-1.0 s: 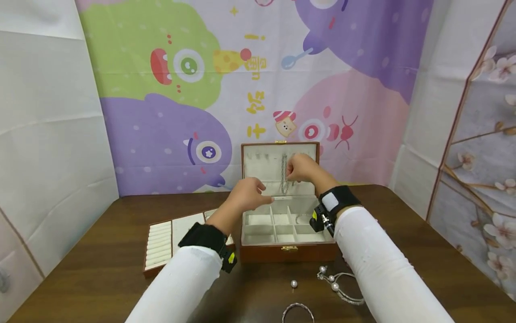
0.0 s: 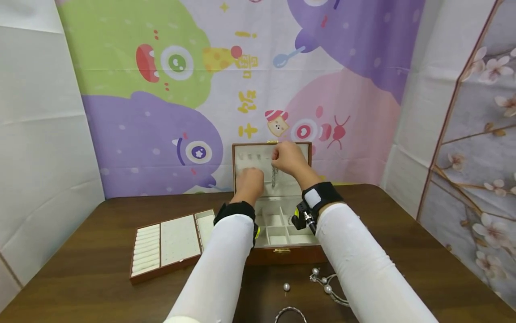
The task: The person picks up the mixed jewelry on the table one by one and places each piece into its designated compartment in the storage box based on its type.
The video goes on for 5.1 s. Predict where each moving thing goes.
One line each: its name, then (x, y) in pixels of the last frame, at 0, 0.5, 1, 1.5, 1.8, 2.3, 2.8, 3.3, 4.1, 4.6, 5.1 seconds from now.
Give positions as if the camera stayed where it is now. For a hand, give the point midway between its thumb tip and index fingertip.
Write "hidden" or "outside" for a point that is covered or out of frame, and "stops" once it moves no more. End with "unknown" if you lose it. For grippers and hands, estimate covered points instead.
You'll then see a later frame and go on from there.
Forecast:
left hand: (256, 183) (257, 185) (256, 187) (256, 186) (256, 188) (259, 186) (265, 196) (249, 215) (240, 247) stops
right hand: (273, 162) (274, 157) (277, 169) (282, 173) (286, 177) (285, 181) (286, 193) (295, 218) (293, 264) (293, 314) outside

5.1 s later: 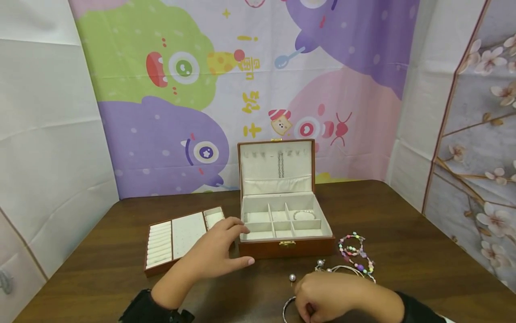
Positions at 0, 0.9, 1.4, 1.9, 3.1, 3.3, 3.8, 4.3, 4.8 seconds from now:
patterned silver bangle: (293, 310) (290, 299) (286, 267) (280, 225) (259, 212) (259, 203) (263, 186) (265, 189) (258, 200)
left hand: (249, 241) (249, 242) (261, 250) (268, 227) (248, 206) (247, 198) (253, 182) (257, 181) (254, 190)
right hand: (307, 312) (299, 298) (292, 262) (290, 225) (311, 200) (314, 200) (314, 209) stops

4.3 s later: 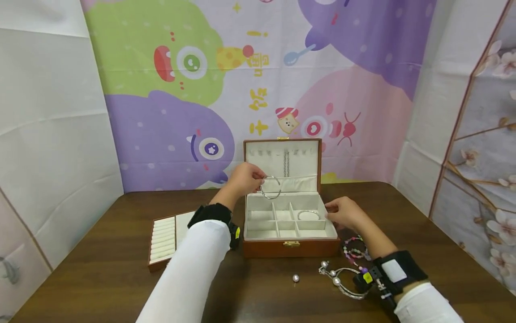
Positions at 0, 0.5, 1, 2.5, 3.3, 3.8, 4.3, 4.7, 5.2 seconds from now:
patterned silver bangle: (270, 188) (262, 199) (263, 209) (267, 214) (263, 215) stops
left hand: (262, 179) (259, 188) (259, 197) (273, 203) (267, 211) (257, 221) (252, 229) stops
right hand: (320, 210) (320, 210) (319, 209) (319, 209) (320, 209) (320, 209) (320, 209) (335, 209) (350, 229)

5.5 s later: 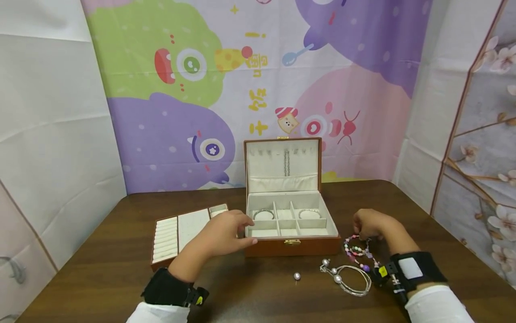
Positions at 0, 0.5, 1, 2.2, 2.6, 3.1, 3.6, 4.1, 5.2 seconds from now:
colorful bead necklace: (359, 251) (359, 250) (364, 243) (338, 221) (313, 223) (312, 227) (296, 226) (273, 218) (290, 237)
left hand: (252, 230) (251, 229) (252, 230) (264, 232) (282, 230) (287, 234) (278, 227) (248, 195) (279, 243)
right hand: (354, 232) (355, 228) (355, 212) (327, 184) (302, 187) (298, 189) (295, 192) (288, 211) (288, 205)

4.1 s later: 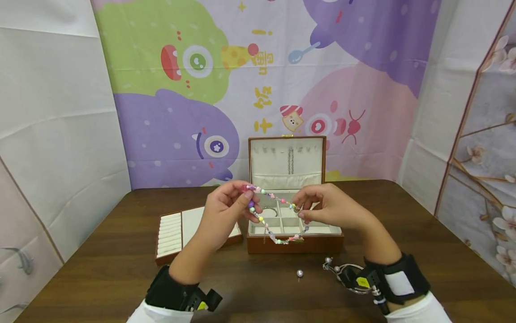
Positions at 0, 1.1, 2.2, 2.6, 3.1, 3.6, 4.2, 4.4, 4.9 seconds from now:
colorful bead necklace: (278, 215) (295, 234) (275, 250) (268, 248) (261, 227) (263, 192) (269, 170) (268, 165) (272, 162)
left hand: (253, 192) (283, 240) (276, 215) (274, 210) (272, 192) (275, 161) (277, 141) (276, 137) (272, 135)
right hand: (292, 209) (293, 202) (280, 221) (289, 212) (318, 198) (324, 213) stops

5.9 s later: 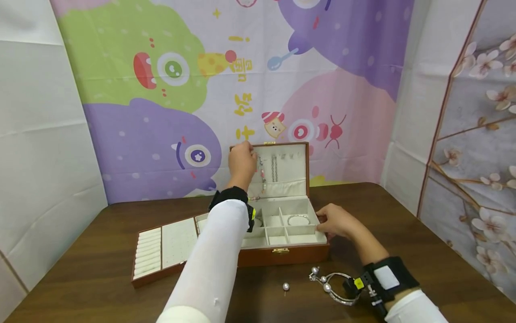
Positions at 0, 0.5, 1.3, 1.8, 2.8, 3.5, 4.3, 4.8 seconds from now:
left hand: (252, 152) (254, 158) (254, 170) (258, 188) (257, 190) (249, 188) (250, 178) (249, 173)
right hand: (309, 221) (310, 220) (310, 220) (309, 221) (309, 220) (310, 220) (305, 207) (277, 175)

